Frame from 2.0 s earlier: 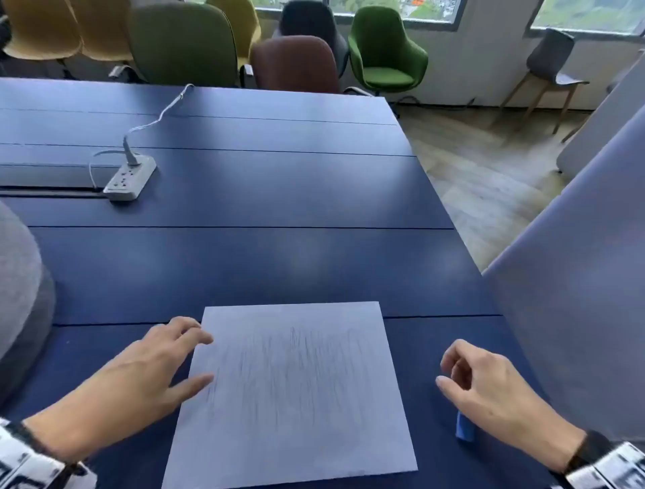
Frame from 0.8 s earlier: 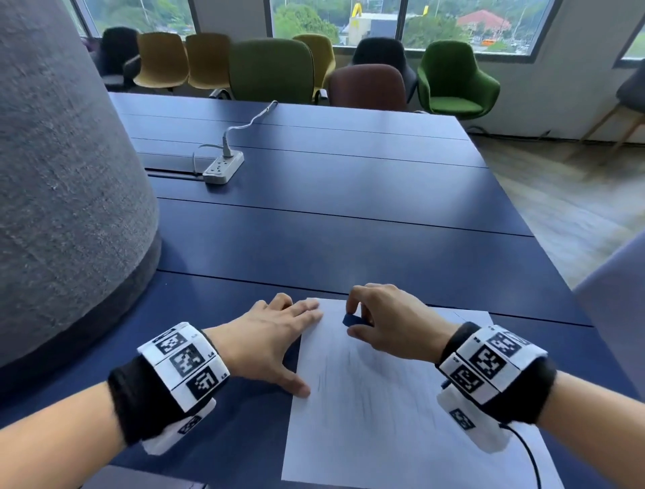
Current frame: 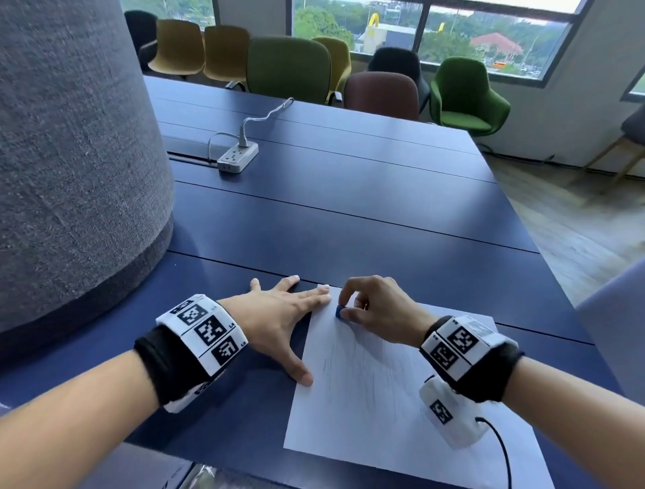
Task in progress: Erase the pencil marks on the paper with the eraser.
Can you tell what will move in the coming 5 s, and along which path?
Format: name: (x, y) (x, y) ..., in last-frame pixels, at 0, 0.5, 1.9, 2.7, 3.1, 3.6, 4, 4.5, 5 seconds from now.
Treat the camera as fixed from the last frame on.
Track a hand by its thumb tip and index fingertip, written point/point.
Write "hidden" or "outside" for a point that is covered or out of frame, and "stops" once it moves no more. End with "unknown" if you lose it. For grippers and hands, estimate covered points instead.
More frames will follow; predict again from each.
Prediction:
small blue eraser: (342, 313) (333, 312) (337, 307) (323, 342) (326, 333) (334, 299) (324, 337) (327, 330) (335, 307)
right hand: (339, 313)/(343, 311) (333, 311)/(333, 307) (340, 305)/(347, 307) (332, 344)/(341, 346) (335, 335)/(341, 335) (340, 298)/(344, 298) (333, 336)/(337, 336) (335, 332)/(338, 332) (339, 310)/(344, 309)

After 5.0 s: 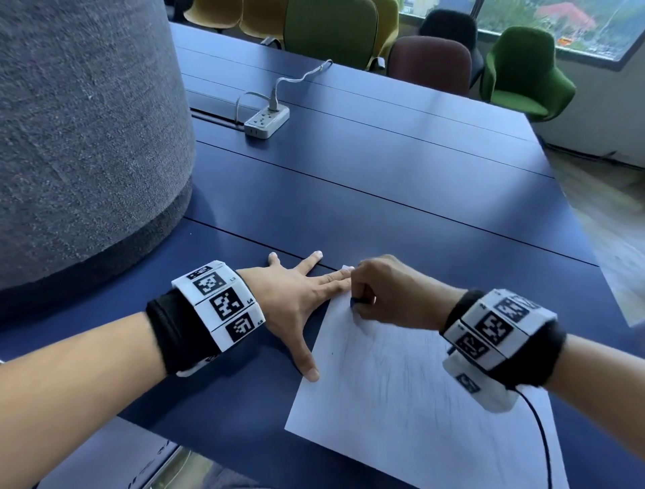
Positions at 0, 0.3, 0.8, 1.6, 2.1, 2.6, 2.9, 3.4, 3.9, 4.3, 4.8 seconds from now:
small blue eraser: (357, 301) (360, 283) (354, 313) (363, 301) (358, 304) (343, 344) (336, 342) (358, 306) (346, 345) (345, 343) (338, 399)
right hand: (361, 306)/(366, 305) (365, 285)/(370, 284) (360, 315)/(368, 314) (368, 303)/(377, 305) (366, 305)/(374, 305) (352, 340)/(363, 339) (346, 335)/(355, 333) (362, 305)/(374, 305) (351, 349)/(356, 348) (353, 346)/(357, 345) (344, 401)/(344, 398)

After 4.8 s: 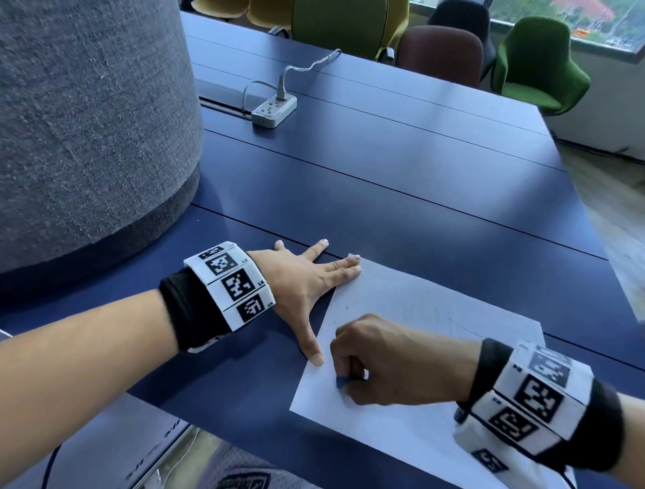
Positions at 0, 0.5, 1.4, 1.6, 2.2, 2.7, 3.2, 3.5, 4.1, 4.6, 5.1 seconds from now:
small blue eraser: (343, 382) (349, 329) (361, 294) (361, 302) (371, 282) (365, 306) (365, 302) (365, 310) (356, 340) (366, 325) (362, 322)
left hand: (317, 366)/(356, 267) (317, 367)/(355, 269) (316, 366)/(360, 266) (316, 368)/(362, 265) (316, 368)/(358, 267) (314, 368)/(359, 267) (314, 367)/(363, 271) (316, 367)/(362, 270) (317, 367)/(361, 271) (321, 366)/(359, 276) (314, 395)/(358, 281)
right hand: (348, 384)/(349, 381) (352, 332)/(356, 329) (365, 298)/(369, 294) (366, 306)/(372, 304) (374, 285)/(382, 284) (371, 304)/(380, 305) (373, 303)/(384, 304) (373, 314)/(382, 312) (365, 344)/(365, 342) (369, 333)/(376, 331) (368, 327)/(371, 327)

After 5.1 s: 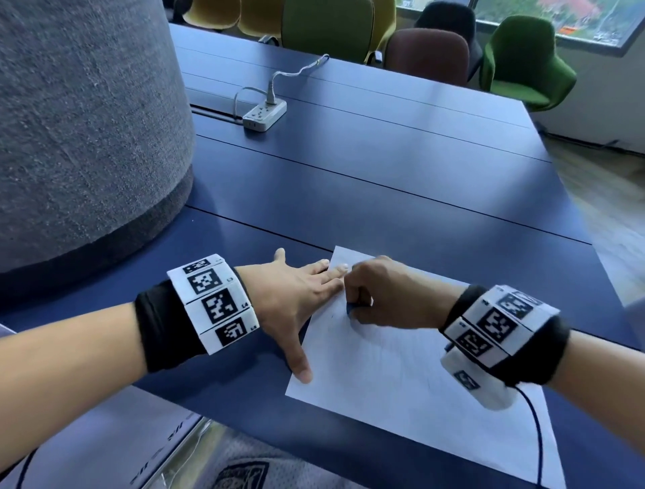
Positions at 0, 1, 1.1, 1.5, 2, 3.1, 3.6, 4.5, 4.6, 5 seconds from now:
small blue eraser: (352, 309) (353, 315) (361, 278) (363, 277) (357, 296) (366, 289) (355, 330) (353, 345) (357, 328) (359, 312)
right hand: (358, 314)/(360, 313) (357, 316)/(360, 315) (364, 280)/(370, 279) (367, 277)/(373, 277) (361, 297)/(366, 296) (371, 290)/(381, 290) (362, 328)/(367, 328) (357, 345)/(359, 344) (361, 327)/(363, 324) (362, 315)/(367, 313)

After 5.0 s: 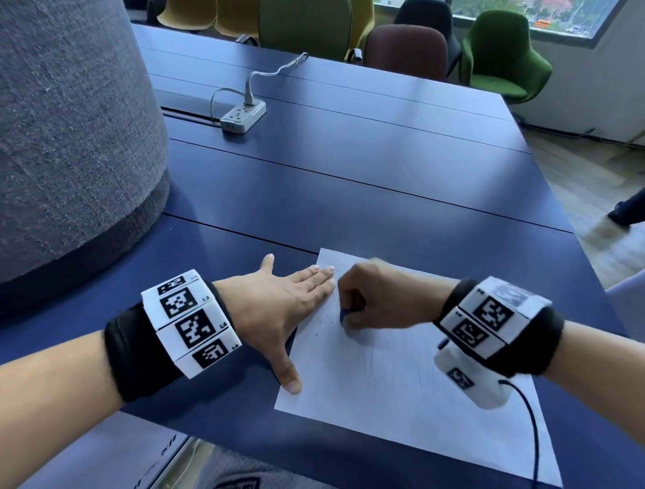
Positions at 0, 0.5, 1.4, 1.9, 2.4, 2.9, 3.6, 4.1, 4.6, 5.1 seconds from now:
small blue eraser: (346, 316) (345, 306) (407, 345) (407, 347) (408, 346) (409, 348) (408, 347) (408, 347) (408, 346) (375, 278)
left hand: (296, 392)/(332, 276) (297, 392)/(334, 276) (295, 388)/(328, 272) outside/(388, 384) (345, 455)/(356, 351) (399, 340)/(379, 277) (355, 349)/(338, 284) (340, 350)/(326, 279) (336, 333)/(332, 271) (328, 352)/(346, 277)
right hand: (349, 318)/(354, 316) (351, 307)/(357, 308) (403, 351)/(413, 349) (403, 353)/(412, 348) (403, 351)/(414, 347) (401, 351)/(415, 348) (404, 353)/(413, 349) (404, 353)/(412, 348) (404, 353)/(411, 349) (383, 278)/(376, 285)

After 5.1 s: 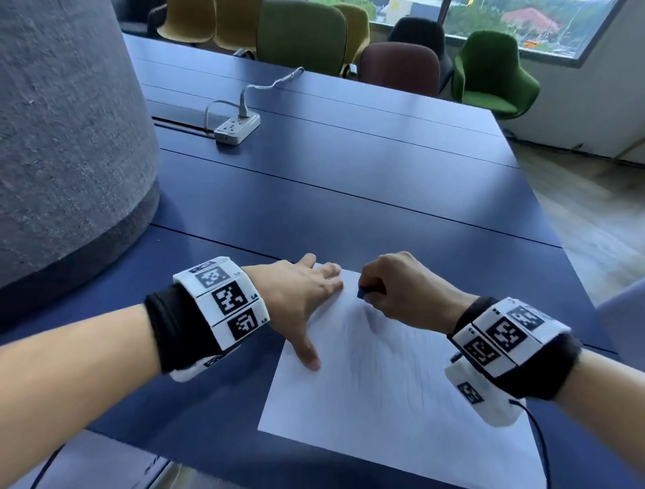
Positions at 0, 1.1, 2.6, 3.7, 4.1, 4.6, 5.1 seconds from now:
small blue eraser: (364, 292) (345, 313) (340, 335) (344, 343) (350, 334) (356, 304) (361, 287)
left hand: (315, 369)/(335, 290) (302, 375)/(343, 275) (300, 379)/(344, 279) stops
right hand: (371, 292)/(364, 299) (352, 314)/(353, 315) (346, 338)/(344, 335) (351, 344)/(351, 344) (360, 336)/(354, 336) (364, 303)/(365, 302) (366, 287)/(373, 288)

